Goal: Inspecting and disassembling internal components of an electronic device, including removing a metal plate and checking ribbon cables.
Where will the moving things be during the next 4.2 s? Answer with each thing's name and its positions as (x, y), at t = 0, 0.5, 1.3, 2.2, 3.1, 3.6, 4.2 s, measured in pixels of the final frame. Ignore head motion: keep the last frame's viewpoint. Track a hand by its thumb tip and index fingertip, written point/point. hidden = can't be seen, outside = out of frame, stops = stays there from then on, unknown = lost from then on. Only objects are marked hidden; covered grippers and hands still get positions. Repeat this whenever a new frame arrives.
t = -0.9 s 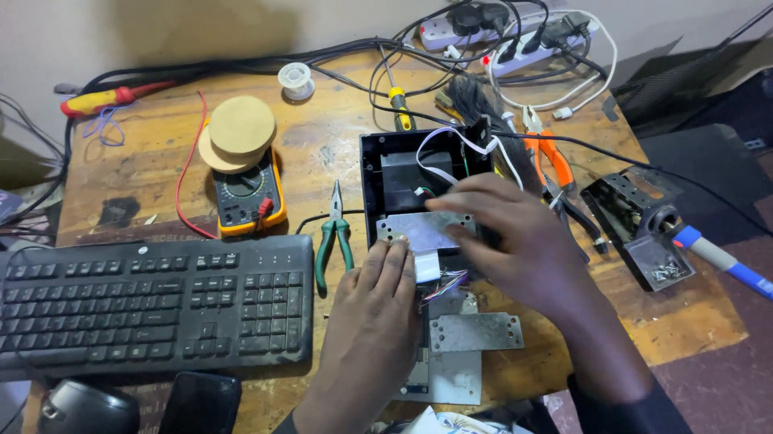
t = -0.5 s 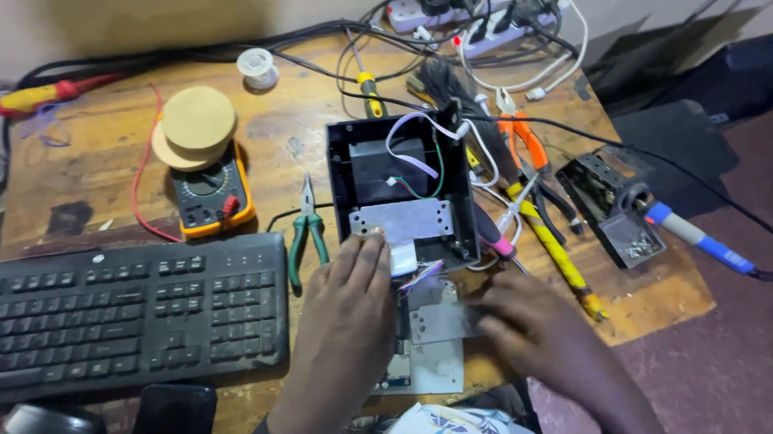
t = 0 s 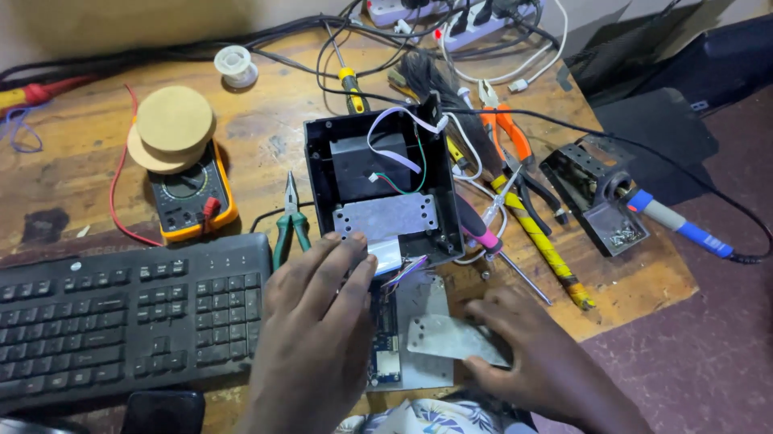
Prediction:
perforated metal plate: (457, 341) (422, 252) (359, 227) (365, 223) (378, 224) stops
left hand: (372, 314)/(373, 260) (307, 301)/(333, 264) (357, 309)/(361, 247) (351, 238)/(351, 199) (361, 239)/(361, 213) (358, 252)/(356, 211) (361, 257)/(359, 216)
right hand: (465, 365)/(464, 307) (465, 291)/(440, 229) (374, 242)/(359, 193) (370, 241)/(364, 193) (415, 238)/(393, 210) stops

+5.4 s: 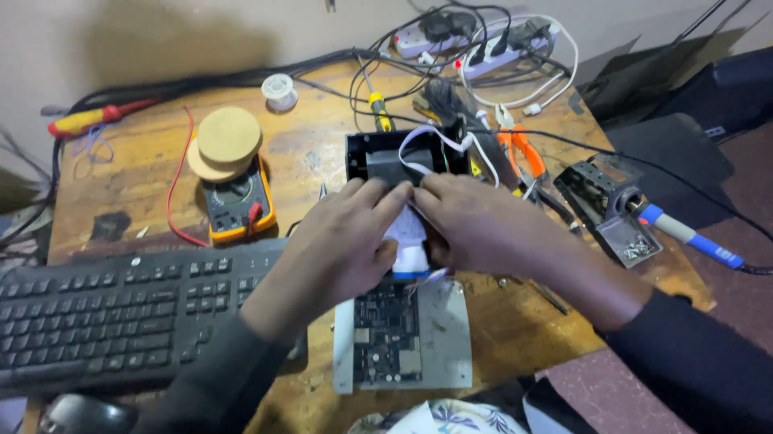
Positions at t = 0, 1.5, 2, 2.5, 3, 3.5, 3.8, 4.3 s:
perforated metal plate: (408, 227) (464, 318) (447, 298) stops
white flat ribbon cable with blue tip: (411, 260) (409, 227) (410, 214) (409, 212) (409, 220) stops
bundle of thin multicolored wires: (428, 278) (428, 278) (423, 277) (427, 309) (431, 274) stops
left hand: (384, 246)/(409, 182) (395, 238)/(398, 206) (393, 218)/(398, 203) (388, 213)/(399, 197) (390, 221)/(401, 206) (361, 212)/(344, 168) (363, 236)/(346, 192) (375, 255)/(348, 202)
right hand: (436, 250)/(423, 212) (485, 342)/(478, 303) (433, 283)/(425, 257) (463, 324)/(438, 303) (463, 278)/(458, 250) (460, 264)/(456, 250) (466, 270)/(463, 254) (467, 266)/(473, 255)

